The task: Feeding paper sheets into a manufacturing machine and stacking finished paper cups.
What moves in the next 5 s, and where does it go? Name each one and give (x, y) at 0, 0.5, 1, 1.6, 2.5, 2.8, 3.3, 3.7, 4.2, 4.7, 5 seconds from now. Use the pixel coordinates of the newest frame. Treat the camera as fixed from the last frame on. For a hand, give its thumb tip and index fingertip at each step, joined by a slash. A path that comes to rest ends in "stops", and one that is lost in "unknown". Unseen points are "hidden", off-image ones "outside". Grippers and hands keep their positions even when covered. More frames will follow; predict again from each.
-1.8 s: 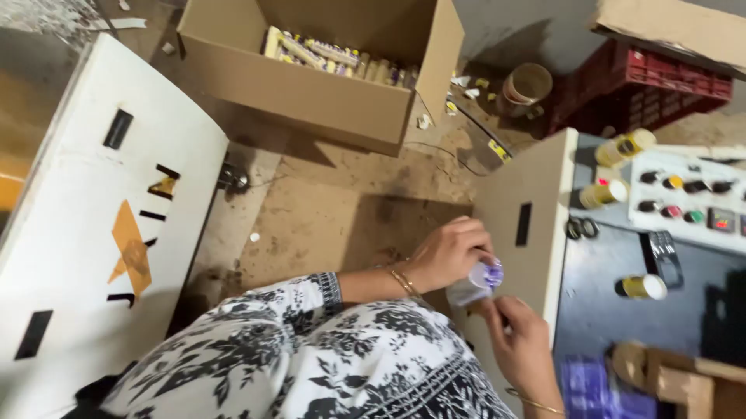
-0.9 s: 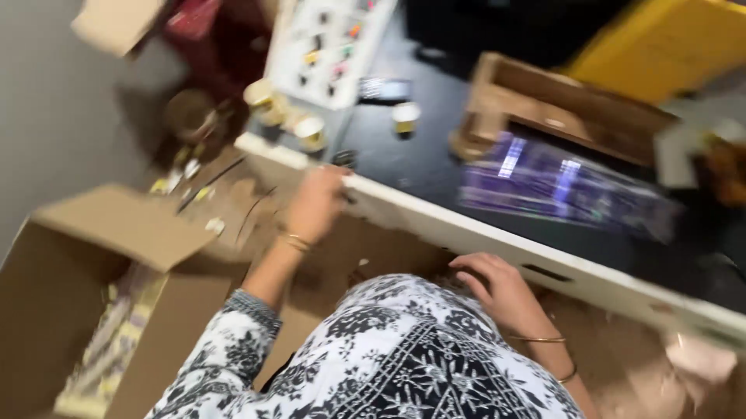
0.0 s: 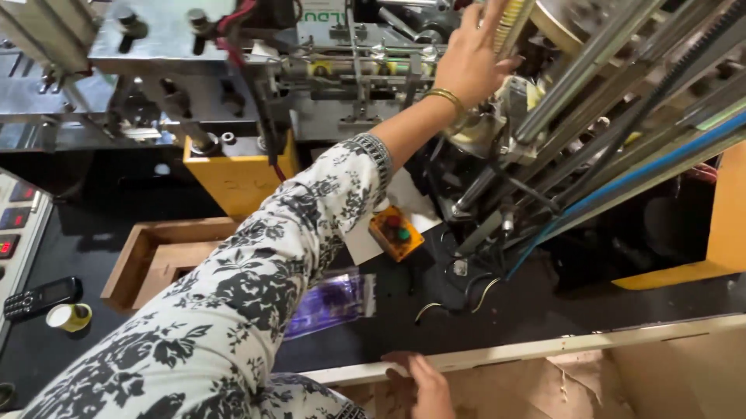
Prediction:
long stack of yellow paper cups: (512, 23) (344, 143) (210, 240) (99, 259) hidden hidden hidden hidden hidden hidden hidden
left hand: (514, 61)/outside (470, 130)/(506, 108) (220, 252)/(253, 241) outside outside outside outside outside outside outside outside
right hand: (396, 375)/(391, 356) (416, 356)/(416, 343) (356, 351)/(353, 342) outside outside outside outside outside outside outside outside

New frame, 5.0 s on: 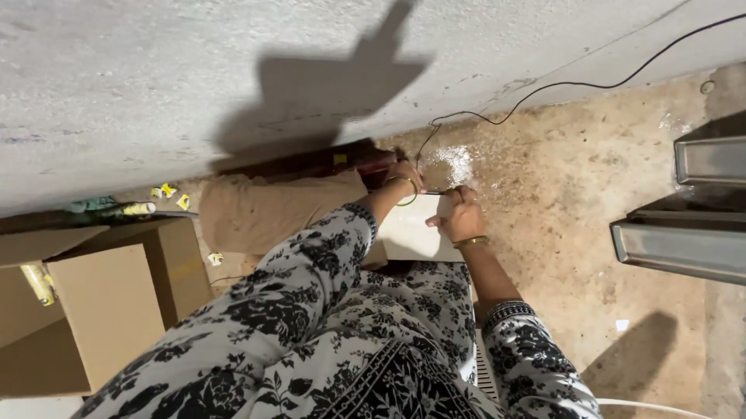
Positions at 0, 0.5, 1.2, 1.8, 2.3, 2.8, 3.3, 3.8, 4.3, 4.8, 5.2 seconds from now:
stack of white paper cup blanks: hidden hidden hidden hidden (444, 227) (443, 219) (449, 228) (452, 234) (480, 270) (441, 270) (417, 287)
left hand: (425, 192)/(412, 180) (418, 168)/(424, 176) (419, 185)/(421, 190) (424, 220)/(428, 195) (426, 209)/(423, 193) (423, 211)/(433, 197) (427, 198)/(428, 198) (428, 209)/(432, 200) (428, 211)/(426, 209) (432, 213)/(431, 206) (328, 234)/(323, 221)
right hand: (426, 226)/(448, 192) (423, 232)/(446, 204) (421, 241)/(443, 198) (420, 237)/(434, 200) (420, 232)/(437, 198) (422, 224)/(462, 189) (427, 232)/(471, 215) (427, 238)/(466, 232) (456, 265)/(500, 263) (435, 286)/(445, 243) (409, 303)/(411, 246)

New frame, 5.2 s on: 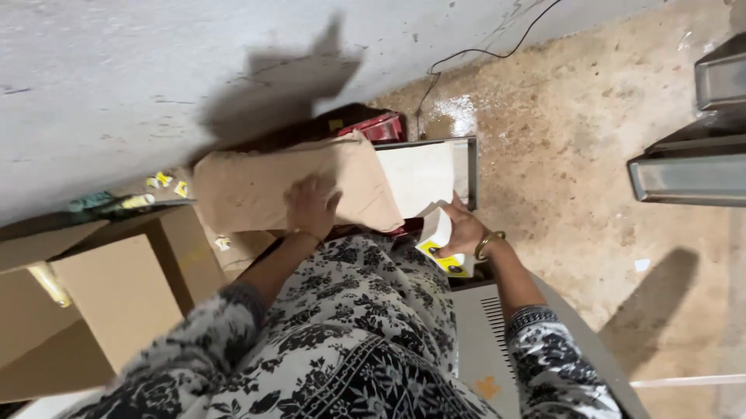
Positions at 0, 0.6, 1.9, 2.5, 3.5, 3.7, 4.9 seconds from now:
beige cloth: (296, 186) (307, 196) (366, 205) (518, 298) hidden hidden hidden
stack of white paper cup blanks: (442, 240) (443, 239) (429, 243) (580, 399) outside outside outside
left hand: (341, 194)/(334, 181) (347, 187)/(345, 173) (426, 228)/(430, 216) (539, 403)/(628, 388) outside outside outside
right hand: (435, 257)/(431, 198) (440, 257)/(445, 204) (430, 265)/(439, 218) (550, 402)/(673, 406) outside outside outside

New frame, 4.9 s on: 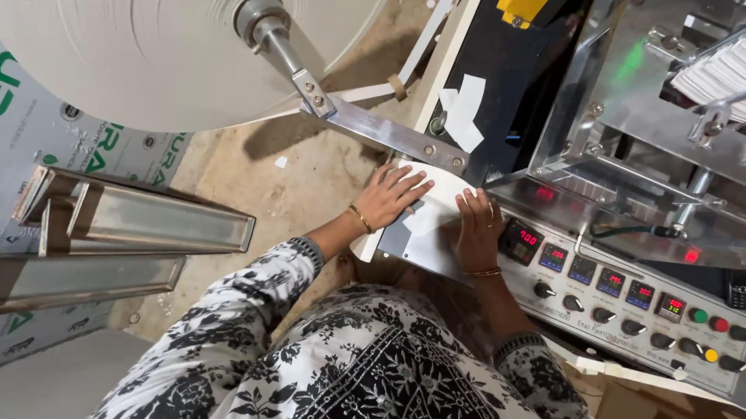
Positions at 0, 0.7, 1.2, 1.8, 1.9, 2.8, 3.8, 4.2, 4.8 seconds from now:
stack of white paper cup blanks: (437, 189) (438, 184) (432, 185) (434, 197) (425, 230) (409, 258) (431, 177) (433, 207) (402, 250)
left hand: (408, 198)/(432, 180) (416, 188)/(425, 162) (411, 190)/(423, 166) (412, 205)/(423, 188) (392, 241)/(413, 218) (387, 257)/(395, 248) (410, 179)/(418, 159) (406, 223)/(415, 192) (388, 247)/(389, 236)
right hand: (450, 220)/(459, 195) (439, 204)/(456, 172) (434, 204)/(451, 173) (437, 227)/(454, 197) (421, 259)/(438, 229) (417, 270)/(424, 254) (432, 198)/(445, 166) (431, 230)/(446, 199) (410, 265)/(415, 239)

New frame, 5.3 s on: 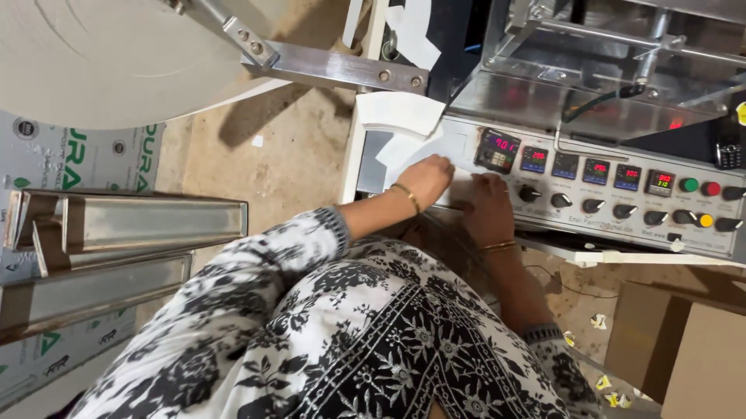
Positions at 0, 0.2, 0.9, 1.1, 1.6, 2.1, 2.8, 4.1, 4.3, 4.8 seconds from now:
stack of white paper cup blanks: (462, 186) (463, 181) (399, 103) (397, 128) (385, 194) (470, 188) (400, 105) (456, 193) (463, 182) (446, 173)
left hand: (442, 180)/(442, 177) (435, 170)/(447, 147) (374, 93)/(375, 88) (368, 128)/(373, 114) (364, 197)/(368, 184) (451, 176)/(454, 170) (382, 102)/(384, 95) (446, 186)/(446, 183) (443, 178)/(449, 167) (433, 180)/(441, 160)
right hand: (470, 205)/(475, 177) (469, 197)/(478, 169) (406, 128)/(412, 88) (406, 158)/(415, 120) (397, 204)/(397, 184) (481, 206)/(485, 175) (402, 128)/(410, 89) (454, 207)/(461, 189) (465, 194)/(474, 165) (445, 193)/(461, 166)

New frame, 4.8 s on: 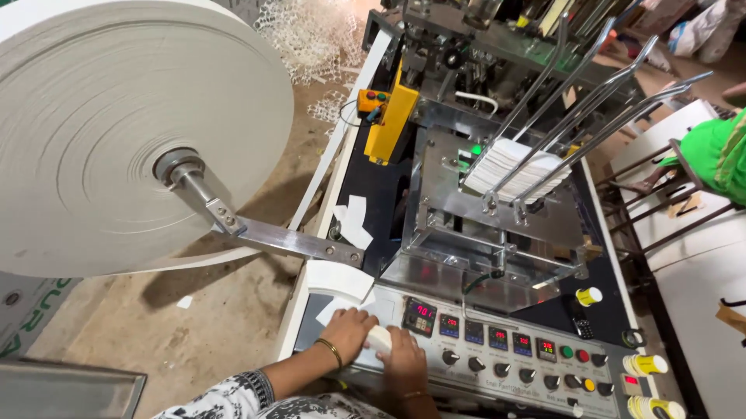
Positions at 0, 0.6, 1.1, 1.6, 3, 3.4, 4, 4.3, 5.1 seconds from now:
stack of white paper cup blanks: (379, 339) (370, 334) (374, 345) (393, 322) (375, 323) (366, 329) (399, 343) (521, 284) (556, 155)
left hand: (368, 345)/(375, 326) (358, 336)/(353, 315) (362, 353)/(360, 330) (383, 328)/(381, 309) (352, 330)/(370, 295) (353, 332)/(361, 316) (411, 322)/(420, 272) (492, 294)/(512, 253) (516, 151)/(534, 138)
right hand: (379, 358)/(392, 333) (376, 357)/(391, 334) (384, 365)/(396, 342) (410, 330)/(409, 301) (383, 338)/(395, 324) (379, 341)/(381, 329) (438, 342)/(441, 312) (547, 298)/(547, 281) (577, 170)/(581, 167)

